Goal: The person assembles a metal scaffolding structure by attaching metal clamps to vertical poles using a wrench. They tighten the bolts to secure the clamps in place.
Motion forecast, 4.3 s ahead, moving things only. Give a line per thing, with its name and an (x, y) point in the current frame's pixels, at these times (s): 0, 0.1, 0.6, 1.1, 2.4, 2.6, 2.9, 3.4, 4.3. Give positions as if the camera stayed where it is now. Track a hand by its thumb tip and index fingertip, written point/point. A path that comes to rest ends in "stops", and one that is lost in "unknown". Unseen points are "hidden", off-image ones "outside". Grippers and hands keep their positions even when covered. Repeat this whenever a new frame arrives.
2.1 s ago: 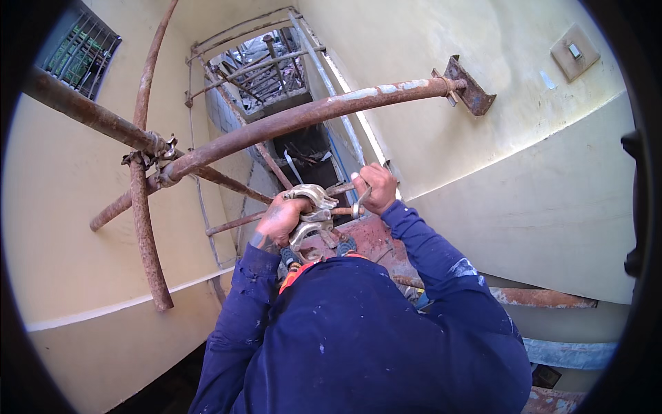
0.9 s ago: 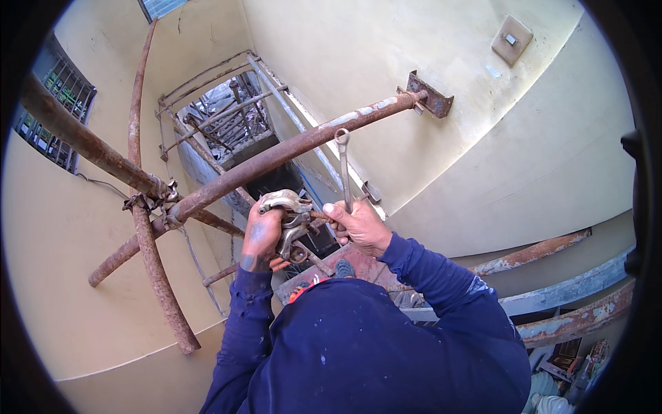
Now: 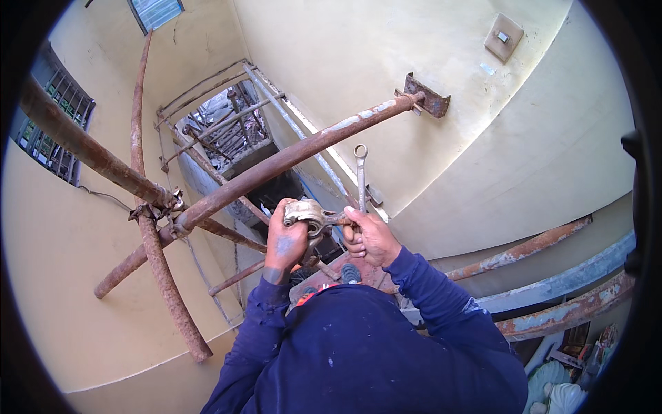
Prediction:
metal scaffolding swivel clamp: (308, 219) (309, 218) (314, 213) (325, 207) (358, 68) (361, 73) (355, 86) (358, 89) (396, 113)
steel combination wrench: (361, 184) (353, 188) (348, 180) (370, 182) (382, 48) (386, 76) (384, 80) (422, 163) (394, 140)
left hand: (304, 219)/(304, 206) (302, 216)/(305, 204) (306, 203)/(313, 191) (306, 171)/(320, 192) (353, 53)/(350, 51) (353, 69)/(355, 60) (351, 77)/(354, 72) (353, 84)/(359, 78) (395, 115)/(397, 102)
right hand: (350, 206)/(346, 231) (350, 207)/(352, 235) (347, 206)/(347, 232) (363, 204)/(362, 213) (380, 61)/(386, 72) (381, 87)/(390, 101) (381, 91)/(388, 104) (408, 166)/(406, 182) (392, 127)/(390, 130)

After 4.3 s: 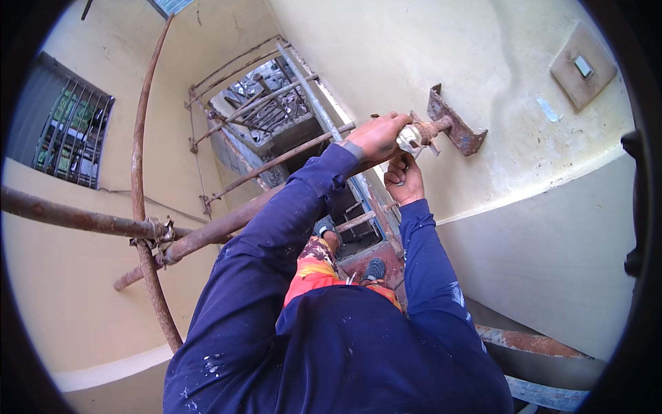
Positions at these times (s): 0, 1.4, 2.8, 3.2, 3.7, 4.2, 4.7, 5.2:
metal scaffolding swivel clamp: (409, 137) (398, 139) (404, 143) (399, 142) (400, 136) (402, 133) (390, 136) (386, 136)
steel combination wrench: (405, 168) (420, 166) (421, 172) (422, 169) (414, 170) (422, 162) (413, 164) (406, 166)
left hand: (403, 144)/(408, 125) (399, 157)/(399, 123) (407, 123)/(387, 137) (421, 120)/(407, 130) (414, 147)/(391, 121) (406, 156)/(384, 122) (399, 159)/(377, 124) (401, 156)/(387, 124)
right hand: (405, 149)/(401, 156) (408, 161)/(399, 168) (415, 161)/(403, 172) (412, 160)/(401, 170) (410, 160)/(399, 164) (411, 158)/(397, 164) (405, 164)/(390, 170) (399, 161)/(390, 168)

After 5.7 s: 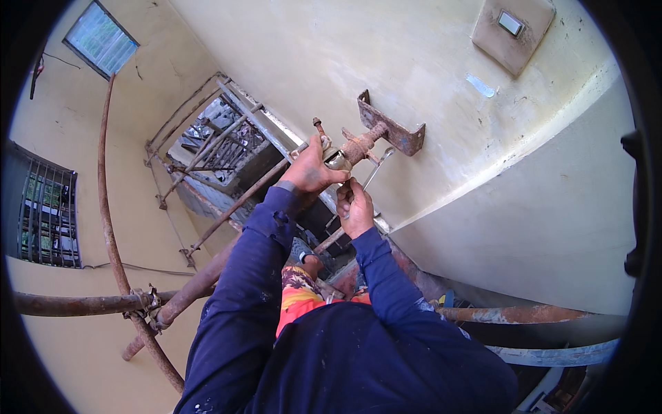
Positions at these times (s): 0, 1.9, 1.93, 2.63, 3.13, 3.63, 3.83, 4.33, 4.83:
steel combination wrench: (369, 180) (365, 180) (364, 180) (343, 211) (334, 204) (338, 196) (347, 204) (357, 189) (366, 189)
left hand: (347, 174)/(331, 148) (343, 169)/(331, 154) (343, 171)/(331, 156) (338, 163)/(337, 160) stops
right hand: (353, 178)/(348, 185) (354, 180)/(345, 195) (354, 180)/(345, 195) (328, 231)/(324, 230) (307, 221)/(303, 224) (332, 189)/(327, 192) (336, 193)/(330, 198) (349, 177)/(344, 197) (353, 178)/(344, 190)

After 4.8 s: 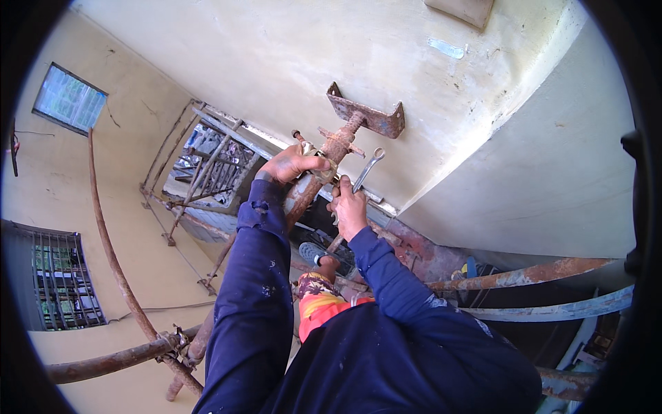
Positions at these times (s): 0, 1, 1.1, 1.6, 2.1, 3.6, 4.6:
steel combination wrench: (359, 182) (350, 227) (353, 211) (359, 179) (353, 174) (323, 229) (332, 190)
left hand: (325, 165)/(325, 159) (321, 162)/(327, 163) (320, 162)/(326, 163) (320, 161)/(326, 164) (328, 165)/(326, 157) (329, 167)/(323, 153) (307, 137)/(305, 144)
right hand: (343, 174)/(337, 189) (345, 216)/(334, 224) (352, 199)/(336, 209) (340, 183)/(339, 188) (340, 180)/(336, 190) (337, 232)/(338, 233) (331, 165)/(326, 178)

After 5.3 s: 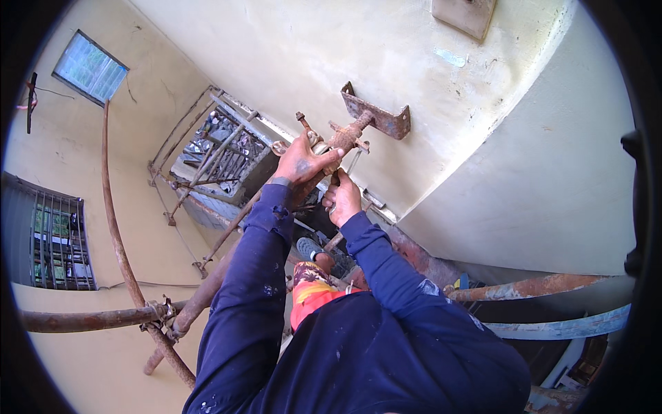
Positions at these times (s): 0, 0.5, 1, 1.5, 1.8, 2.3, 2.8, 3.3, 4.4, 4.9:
metal scaffolding swivel clamp: (319, 149) (320, 153) (320, 153) (329, 152) (326, 151) (326, 151) (338, 139) (335, 138) stops
steel combination wrench: (349, 172) (350, 179) (345, 172) (353, 167) (352, 171) (352, 166) (359, 159) (357, 160) (359, 166) (355, 160)
left hand: (337, 153)/(309, 137) (334, 157)/(311, 146) (335, 157)/(311, 143) (339, 146)/(316, 137) (318, 143)/(310, 150) (317, 136)/(308, 146) (329, 124)/(318, 139) (346, 157)/(318, 145) (340, 162)/(317, 146) (339, 160)/(316, 145)
right hand: (339, 168)/(333, 179) (346, 178)/(336, 191) (343, 166)/(336, 180) (342, 165)/(337, 175) (338, 169)/(336, 174) (342, 167)/(337, 174) (353, 156)/(347, 163) stops

